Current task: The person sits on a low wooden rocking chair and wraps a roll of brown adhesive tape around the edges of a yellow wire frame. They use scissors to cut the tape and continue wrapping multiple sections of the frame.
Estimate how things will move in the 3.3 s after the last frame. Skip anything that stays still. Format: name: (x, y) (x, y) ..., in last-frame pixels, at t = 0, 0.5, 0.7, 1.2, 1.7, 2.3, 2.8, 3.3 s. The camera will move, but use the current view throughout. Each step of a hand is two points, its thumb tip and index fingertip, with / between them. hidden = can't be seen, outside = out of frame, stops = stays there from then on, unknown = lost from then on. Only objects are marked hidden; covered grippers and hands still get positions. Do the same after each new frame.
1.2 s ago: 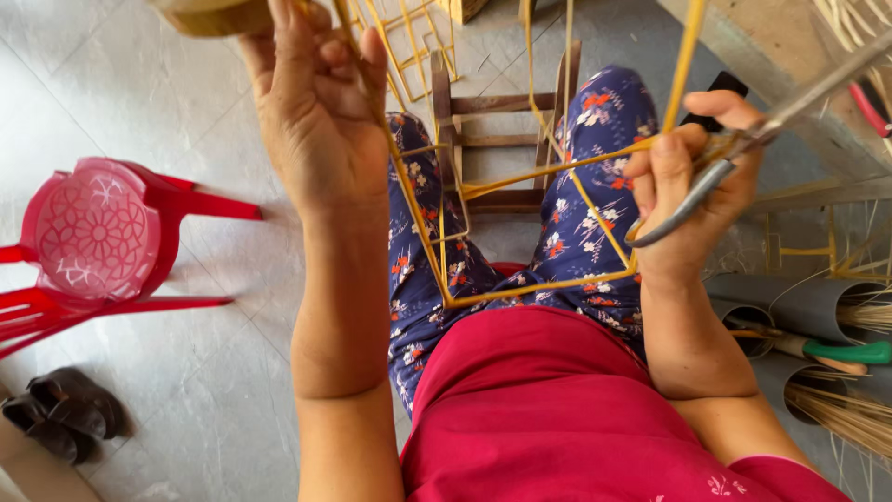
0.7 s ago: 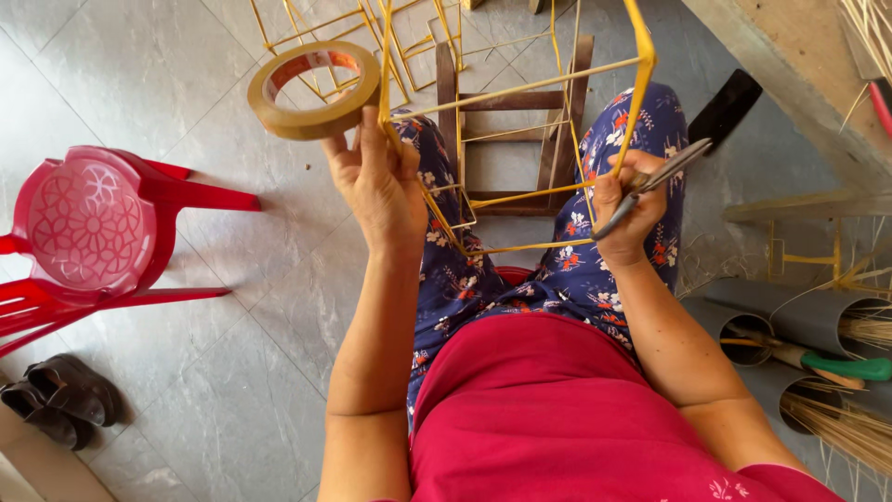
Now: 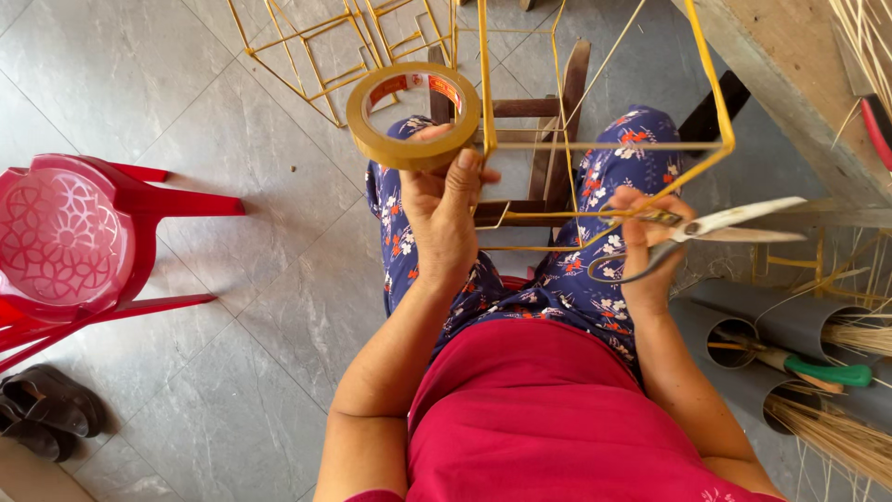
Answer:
roll of yellow-brown adhesive tape: (413, 116) (466, 216) (628, 272) (590, 172) (611, 160) (815, 157) (699, 155) (690, 163)
large metal scissors: (686, 231) (842, 236) (736, 215) (766, 199) (799, 146) outside (823, 145) (816, 148)
yellow wire frame: (571, 132) (577, 116) (577, 116) (577, 116) (577, 116) (616, 112) (649, 102) (623, 118)
left hand: (469, 158)/(446, 132) (486, 307)/(495, 283) (534, 307)/(556, 280) (461, 131)/(460, 102) (509, 149)/(517, 130) (486, 144)/(498, 140) (512, 138)/(535, 101) (578, 161)/(562, 140)
right hand: (633, 217)/(653, 203) (791, 232)/(816, 190) (684, 275)/(675, 199) (659, 223)/(677, 170) (709, 200)/(705, 144) (829, 197)/(875, 153) (754, 165)/(766, 132) (756, 171)/(755, 140)

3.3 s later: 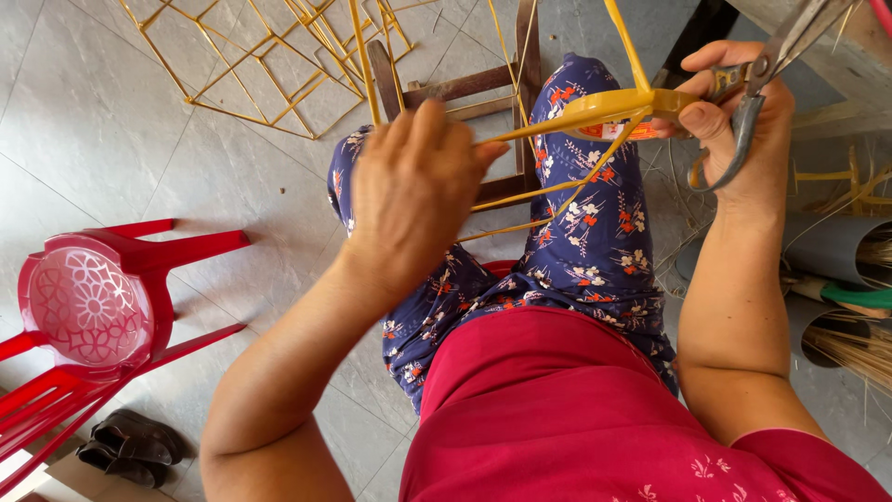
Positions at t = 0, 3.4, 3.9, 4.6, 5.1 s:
roll of yellow-brown adhesive tape: (630, 114) hidden (364, 108) (338, 155) (334, 231)
large metal scissors: (760, 70) (608, 182) outside (737, 128) (734, 215)
yellow wire frame: (502, 112) (467, 104) (490, 147) (468, 148) (468, 184)
right hand: (694, 113)/(698, 72) (573, 185)/(589, 141) outside (629, 138)/(670, 115) (632, 204)/(678, 181)

